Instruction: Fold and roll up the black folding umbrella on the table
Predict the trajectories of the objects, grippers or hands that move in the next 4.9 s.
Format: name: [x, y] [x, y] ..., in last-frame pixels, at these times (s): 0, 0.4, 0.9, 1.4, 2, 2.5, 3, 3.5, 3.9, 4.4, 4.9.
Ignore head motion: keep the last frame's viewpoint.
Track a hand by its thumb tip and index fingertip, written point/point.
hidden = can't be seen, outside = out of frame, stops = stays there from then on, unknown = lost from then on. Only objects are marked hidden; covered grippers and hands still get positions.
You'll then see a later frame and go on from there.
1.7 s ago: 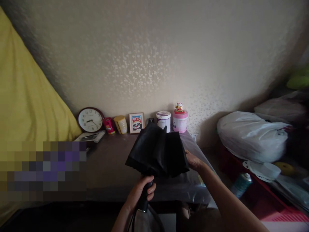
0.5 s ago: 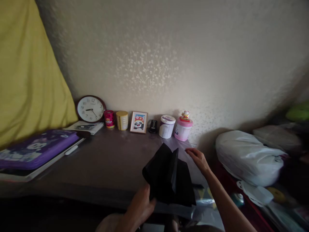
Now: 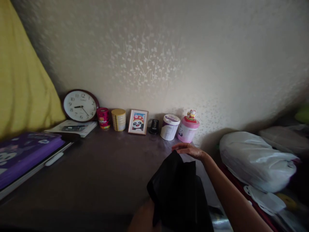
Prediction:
left hand: [159, 224]/[163, 193] [162, 218]/[166, 191] [165, 184]/[159, 167] [155, 178]/[155, 195] [157, 185]/[146, 168] [155, 198]/[160, 183] [156, 201]/[161, 185] [154, 204]/[160, 187] stops
right hand: [178, 153]/[173, 149] [178, 151]/[176, 152] [178, 152]/[177, 152] [176, 150]/[177, 155] [169, 153]/[170, 157] [169, 155]/[169, 156] [164, 172]/[162, 175] [182, 149]/[180, 149] [198, 166]/[192, 162] [198, 168]/[194, 166] [192, 165]/[188, 162]

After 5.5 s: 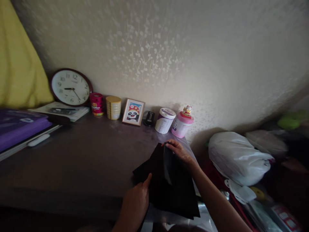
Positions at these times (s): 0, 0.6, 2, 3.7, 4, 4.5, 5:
left hand: [143, 188]/[150, 176] [143, 187]/[148, 188] [145, 184]/[145, 169] [151, 191]/[149, 180] stops
right hand: [167, 145]/[164, 145] [161, 147]/[158, 144] [160, 148]/[160, 146] [177, 146]/[176, 151] [184, 156]/[186, 162] [185, 156]/[183, 154] [171, 145]/[171, 143]

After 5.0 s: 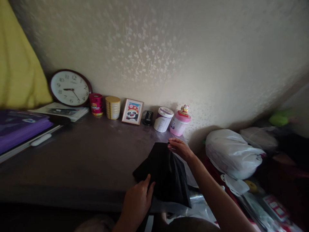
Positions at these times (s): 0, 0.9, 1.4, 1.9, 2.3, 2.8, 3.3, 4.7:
left hand: [151, 182]/[150, 174] [150, 186]/[150, 186] [149, 186]/[145, 167] [150, 188]/[152, 175] [151, 188]/[151, 175] [153, 194]/[150, 175] [150, 194]/[148, 174] [150, 193]/[147, 173]
right hand: [170, 142]/[170, 140] [159, 150]/[157, 146] [155, 155]/[153, 152] [156, 152]/[152, 149] [159, 154]/[155, 153] [157, 148]/[154, 148] [173, 148]/[173, 153] [178, 152]/[176, 150]

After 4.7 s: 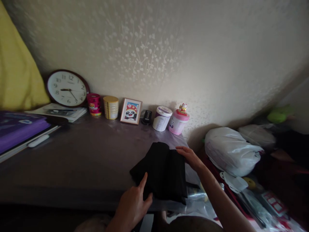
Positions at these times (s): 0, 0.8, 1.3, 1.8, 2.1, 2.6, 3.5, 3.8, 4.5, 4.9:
left hand: [148, 192]/[146, 172] [149, 192]/[146, 174] [149, 192]/[145, 180] [148, 191]/[142, 177] [149, 191]/[139, 166] [149, 195]/[148, 173] [150, 194]/[146, 172] [150, 194]/[146, 173] [148, 190]/[144, 171] [148, 190]/[144, 172]
right hand: [177, 150]/[175, 149] [161, 144]/[161, 143] [159, 148]/[158, 144] [154, 156]/[153, 153] [154, 156]/[153, 153] [157, 161]/[153, 160] [163, 150]/[159, 147] [179, 151]/[177, 154] [171, 162]/[167, 162] [166, 182]/[163, 182]

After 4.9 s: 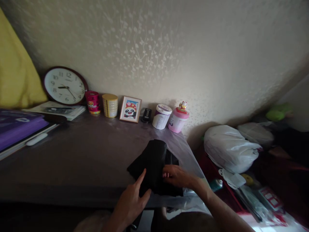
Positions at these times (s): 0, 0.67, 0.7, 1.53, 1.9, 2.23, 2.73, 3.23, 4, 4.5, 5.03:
left hand: [148, 187]/[144, 169] [149, 188]/[145, 169] [149, 188]/[145, 169] [150, 188]/[146, 168] [150, 188]/[146, 168] [150, 188]/[146, 168] [150, 188]/[146, 169] [150, 189]/[145, 169] [148, 189]/[136, 165] [150, 189]/[146, 169] [149, 188]/[146, 170]
right hand: [166, 179]/[163, 179] [169, 172]/[168, 176] [171, 167]/[170, 171] [179, 155]/[180, 161] [178, 155]/[178, 163] [177, 156]/[178, 163] [178, 150]/[178, 157] [164, 142]/[163, 146] [153, 158]/[150, 159] [159, 149]/[155, 149] [168, 149]/[161, 146]

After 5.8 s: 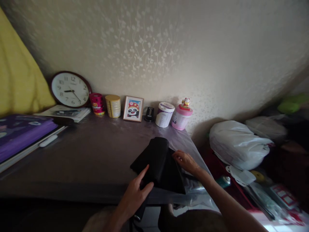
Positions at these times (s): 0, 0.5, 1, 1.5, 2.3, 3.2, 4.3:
right hand: [175, 157]/[172, 159] [167, 170]/[163, 171] [166, 191]/[159, 192] [182, 155]/[183, 156] [178, 152]/[178, 159] [171, 141]/[171, 146] [155, 158]/[151, 155]

